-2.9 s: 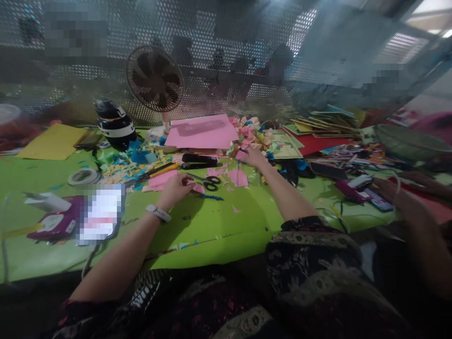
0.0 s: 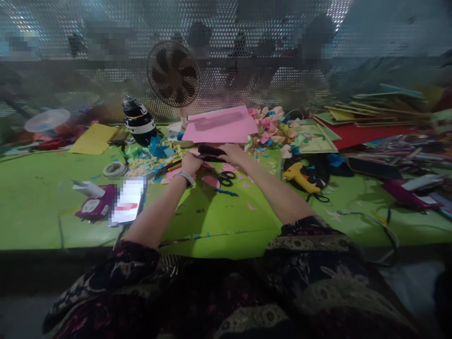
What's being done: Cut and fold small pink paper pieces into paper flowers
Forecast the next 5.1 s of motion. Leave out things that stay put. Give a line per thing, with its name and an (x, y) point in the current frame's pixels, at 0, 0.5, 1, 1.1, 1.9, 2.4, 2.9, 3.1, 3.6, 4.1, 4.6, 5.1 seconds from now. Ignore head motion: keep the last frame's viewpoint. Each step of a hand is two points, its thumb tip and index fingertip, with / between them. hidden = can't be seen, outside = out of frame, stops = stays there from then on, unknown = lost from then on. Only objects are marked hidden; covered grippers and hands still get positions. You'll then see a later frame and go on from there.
small pink paper square: (196, 153) (195, 152) (195, 153) (196, 153) (208, 167) stops
small pink paper piece: hidden hidden hidden hidden (253, 172) (240, 166) (216, 174) (217, 174) (218, 177) (221, 176) (220, 175) (220, 172)
left hand: (203, 164)/(199, 160) (205, 163)/(203, 158) (203, 161)/(198, 159) (203, 160)/(198, 159) (211, 174)/(207, 174) (218, 166)/(223, 179) (213, 163)/(216, 162) (218, 174)/(218, 158) (220, 178)/(220, 159) (219, 178)/(220, 159) (223, 175)/(222, 180) (221, 174)/(218, 180)

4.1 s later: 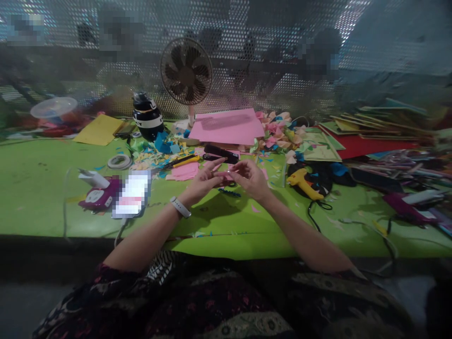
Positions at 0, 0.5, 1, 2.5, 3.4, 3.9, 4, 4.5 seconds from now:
small pink paper piece: (227, 176) (227, 175) (228, 172) (232, 166) (224, 173) (224, 176) stops
left hand: (227, 178)/(227, 159) (230, 175)/(228, 180) (229, 174)/(224, 179) (225, 169)/(221, 171) (224, 169)/(223, 177) (227, 174)/(223, 178) (228, 176)/(224, 179) (227, 176)/(226, 176)
right hand: (229, 173)/(234, 170) (231, 170)/(237, 170) (227, 173)/(235, 178) (233, 167)/(237, 174) (231, 178)/(225, 178) (230, 177)/(225, 176) (229, 177)/(228, 177) (230, 171)/(234, 173)

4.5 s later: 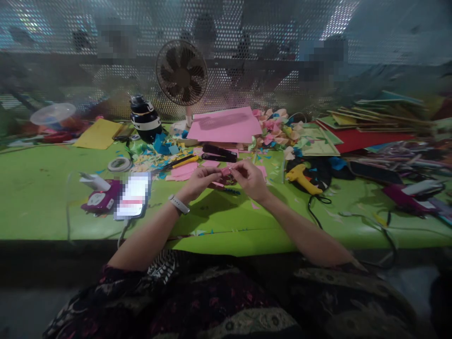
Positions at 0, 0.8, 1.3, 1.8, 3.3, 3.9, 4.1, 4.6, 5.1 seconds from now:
black-handled scissors: hidden hidden hidden hidden (228, 177) (232, 180) (233, 178) (230, 166) (214, 182)
small pink paper piece: (226, 172) (227, 173) (227, 173) (226, 175) (216, 168) (216, 165) (215, 163) (209, 162) (216, 169)
left hand: (225, 174)/(225, 175) (228, 176)/(228, 177) (228, 177)/(227, 177) (230, 179)/(229, 179) (220, 165)/(217, 169) (219, 164)/(217, 168) (218, 163)/(216, 166) (214, 160)/(211, 164) (220, 169)/(217, 170)
right hand: (229, 169)/(233, 171) (228, 171)/(232, 173) (228, 172)/(232, 173) (227, 171)/(232, 175) (231, 182)/(232, 177) (237, 187)/(242, 184) (239, 187)/(244, 185) (225, 172)/(235, 174) (223, 185)/(225, 183)

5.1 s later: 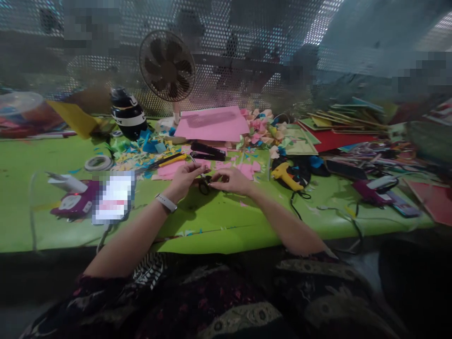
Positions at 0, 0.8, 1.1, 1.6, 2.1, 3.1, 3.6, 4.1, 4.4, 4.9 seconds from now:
black-handled scissors: (203, 181) (202, 194) (203, 197) (204, 197) (203, 197) (206, 179) (211, 176) (214, 172) (215, 174) (217, 176)
small pink paper piece: (205, 168) (213, 178) (216, 182) (216, 180) (215, 178) (201, 161) (204, 161) (200, 160) stops
left hand: (209, 167)/(206, 169) (215, 180)/(212, 182) (217, 184)/(214, 185) (219, 183)/(214, 186) (218, 182)/(215, 183) (203, 159)/(200, 161) (205, 161)/(201, 163) (200, 158)/(198, 161) (201, 158)/(200, 160) (203, 160)/(203, 162)
right hand: (212, 184)/(214, 182) (241, 160)/(231, 155) (225, 169)/(215, 168) (215, 170)/(207, 168) (212, 169)/(207, 168) (205, 185)/(209, 178) (210, 183)/(214, 182) stops

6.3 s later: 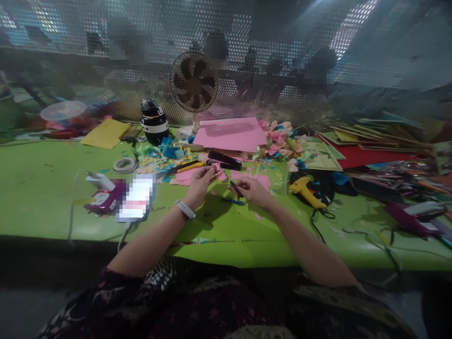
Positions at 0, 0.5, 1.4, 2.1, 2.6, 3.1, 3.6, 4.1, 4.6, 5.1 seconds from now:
black-handled scissors: (234, 186) (236, 186) (236, 185) (239, 174) (249, 168) (252, 172) (244, 175) stops
small pink paper piece: (217, 169) (220, 170) (221, 171) (217, 169) (215, 172) (206, 166) (205, 164) (205, 167) (205, 164) (206, 162)
left hand: (218, 166)/(217, 170) (221, 168)/(220, 172) (220, 167)/(217, 172) (213, 164)/(215, 169) (219, 171)/(216, 170) (212, 167)/(207, 163) (208, 165)/(202, 159) (207, 162)/(203, 161) stops
right hand: (226, 190)/(236, 191) (228, 188)/(237, 190) (228, 189)/(237, 190) (237, 181)/(244, 183) (247, 172)/(251, 175) (248, 170)/(254, 182) (249, 173)/(249, 176) (223, 176)/(225, 177) (217, 171)/(215, 171) (228, 166)/(224, 167)

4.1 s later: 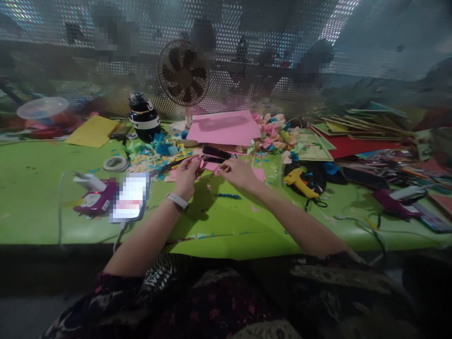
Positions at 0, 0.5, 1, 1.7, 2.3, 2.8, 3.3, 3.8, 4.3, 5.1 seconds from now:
small pink paper piece: (200, 163) (199, 160) (201, 158) (204, 161) (215, 169) (214, 164) (221, 166) (222, 167) (216, 168) (216, 165)
left hand: (202, 158)/(197, 157) (202, 156)/(199, 157) (202, 157)/(198, 159) (206, 158)/(202, 161) (216, 166)/(213, 169) (213, 165)/(209, 168) (221, 170)/(217, 171) (224, 168)/(219, 169) (216, 166)/(209, 168) (210, 166)/(207, 168)
right hand: (218, 172)/(220, 172) (212, 167)/(211, 167) (223, 162)/(219, 162) (235, 171)/(232, 173) (232, 166)/(226, 169) (224, 161)/(217, 154) (231, 161)/(230, 156) (230, 161)/(228, 155) (220, 176)/(222, 172) (222, 168)/(223, 163)

